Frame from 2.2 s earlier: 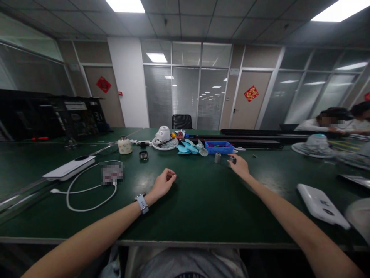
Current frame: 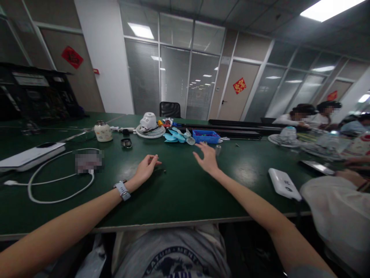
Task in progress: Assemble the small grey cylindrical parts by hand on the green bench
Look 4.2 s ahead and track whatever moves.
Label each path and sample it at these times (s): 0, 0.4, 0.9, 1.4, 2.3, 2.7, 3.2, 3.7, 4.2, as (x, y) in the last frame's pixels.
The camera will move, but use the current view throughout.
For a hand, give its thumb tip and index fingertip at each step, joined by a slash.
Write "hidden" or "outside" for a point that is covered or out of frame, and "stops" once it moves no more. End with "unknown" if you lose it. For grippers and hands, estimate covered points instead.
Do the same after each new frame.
small grey metal cylinder: (204, 147) (204, 147) (204, 147) (204, 147) (204, 147) (203, 146) (179, 161) (177, 167) (182, 165)
left hand: (159, 156)/(158, 158) (161, 157)/(159, 160) (162, 158)/(160, 161) (163, 161)/(161, 162) (163, 160)/(161, 162) (162, 160)/(161, 162) (170, 164)/(168, 159) (179, 161)/(177, 160) (171, 172)/(169, 166)
right hand: (196, 154)/(197, 145) (163, 175)/(160, 174) (223, 144)/(221, 141) (219, 144)/(217, 142) (220, 145)/(219, 143) (203, 143)/(208, 143) (178, 162)/(182, 158) (170, 174)/(174, 168) (177, 172)/(182, 165)

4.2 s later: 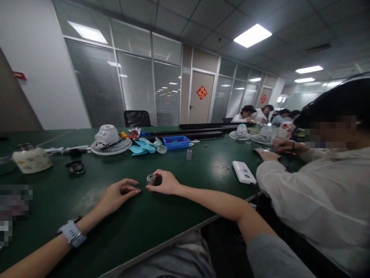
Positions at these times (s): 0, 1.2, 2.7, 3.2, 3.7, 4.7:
small grey metal cylinder: (189, 154) (189, 154) (189, 154) (189, 154) (183, 157) (167, 165)
small grey metal cylinder: (151, 181) (172, 155) stops
left hand: (139, 192)/(137, 185) (122, 178)/(122, 180) (126, 179)/(125, 181) (126, 179)/(125, 181) (125, 179)/(126, 183) (132, 181)/(131, 179)
right hand: (147, 189)/(152, 180) (133, 188)/(129, 181) (174, 149)/(172, 149) (173, 156)/(172, 151) (175, 156)/(174, 148) (168, 164)/(168, 151)

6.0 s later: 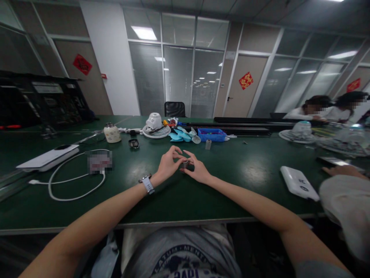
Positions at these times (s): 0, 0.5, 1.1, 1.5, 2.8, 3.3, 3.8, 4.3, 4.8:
small grey metal cylinder: (186, 164) (187, 163) (226, 146) stops
small grey metal cylinder: (208, 145) (208, 145) (208, 145) (208, 145) (208, 145) (208, 145) (207, 144) (184, 163) (185, 166)
left hand: (185, 158)/(181, 152) (177, 169)/(173, 161) (164, 162)/(169, 162) (163, 164)/(167, 165) (165, 165)/(168, 168) (165, 165)/(168, 168) (166, 165)/(170, 168) (183, 162)/(184, 157) (176, 163)/(170, 157)
right hand: (182, 171)/(184, 150) (185, 168)/(187, 150) (223, 148)/(229, 139) (182, 169)/(178, 162) (228, 142)/(227, 140) (216, 140)/(220, 138) (203, 144)/(207, 143) (181, 170)/(182, 165) (183, 169)/(187, 167)

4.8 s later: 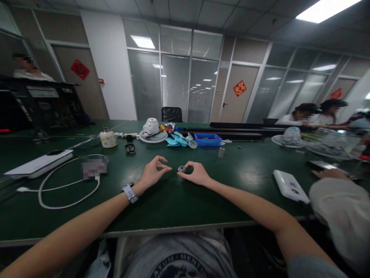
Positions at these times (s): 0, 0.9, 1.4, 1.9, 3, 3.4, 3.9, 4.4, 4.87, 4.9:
small grey metal cylinder: (221, 153) (221, 153) (221, 153) (221, 153) (221, 151) (221, 151) (189, 161) (183, 171) (185, 168) (187, 166)
small grey metal cylinder: (182, 171) (208, 150) stops
left hand: (172, 168)/(167, 162) (173, 176)/(170, 168) (162, 164)/(162, 164) (163, 165)/(163, 165) (164, 166)/(164, 165) (165, 167)/(165, 165) (175, 168)/(173, 162) (182, 165)/(178, 157) (172, 174)/(168, 167) (172, 175)/(169, 167)
right hand: (179, 174)/(184, 172) (204, 148)/(208, 143) (168, 182)/(163, 176) (197, 147)/(194, 143) (208, 144)/(206, 141) (217, 153)/(222, 145) (188, 168)/(190, 153) (178, 179)/(178, 160) (183, 174)/(182, 158) (186, 170)/(186, 156)

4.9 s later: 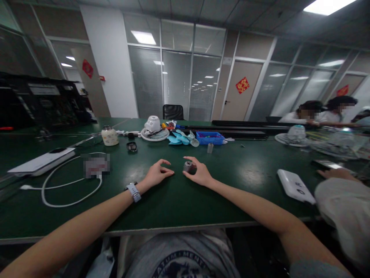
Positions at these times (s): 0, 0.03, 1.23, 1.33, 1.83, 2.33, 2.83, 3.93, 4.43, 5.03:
small grey metal cylinder: (187, 167) (189, 165) (220, 151) stops
small grey metal cylinder: (210, 148) (210, 148) (210, 148) (210, 148) (210, 148) (210, 148) (210, 148) (209, 148) (190, 164) (187, 168)
left hand: (174, 173)/(170, 166) (174, 173)/(170, 166) (167, 161)/(164, 171) (167, 161)/(164, 171) (166, 164)/(164, 172) (167, 164)/(165, 172) (168, 165)/(165, 173) (169, 165)/(167, 174) (177, 164)/(177, 162) (190, 163)/(187, 157)
right hand: (185, 172)/(184, 157) (188, 169)/(188, 154) (176, 178)/(173, 175) (176, 178)/(172, 173) (192, 159)/(190, 158) (223, 144)/(222, 144) (221, 144)/(220, 144) (207, 144)/(212, 144) (189, 162)/(191, 158) (185, 169)/(188, 164)

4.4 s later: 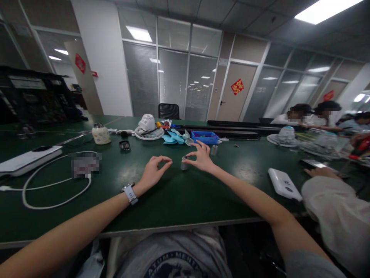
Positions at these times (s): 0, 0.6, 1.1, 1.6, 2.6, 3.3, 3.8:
small grey metal cylinder: (184, 164) (181, 167) (181, 168) (194, 149) (207, 149) stops
left hand: (171, 163)/(171, 162) (184, 163)/(181, 156) (167, 165)/(162, 160) (166, 172)/(164, 163) (156, 160)/(155, 161) stops
right hand: (183, 161)/(186, 158) (179, 168)/(182, 163) (178, 169)/(181, 165) (194, 145)/(198, 144) (168, 163)/(168, 158) (204, 138)/(205, 139) (208, 142)/(209, 142)

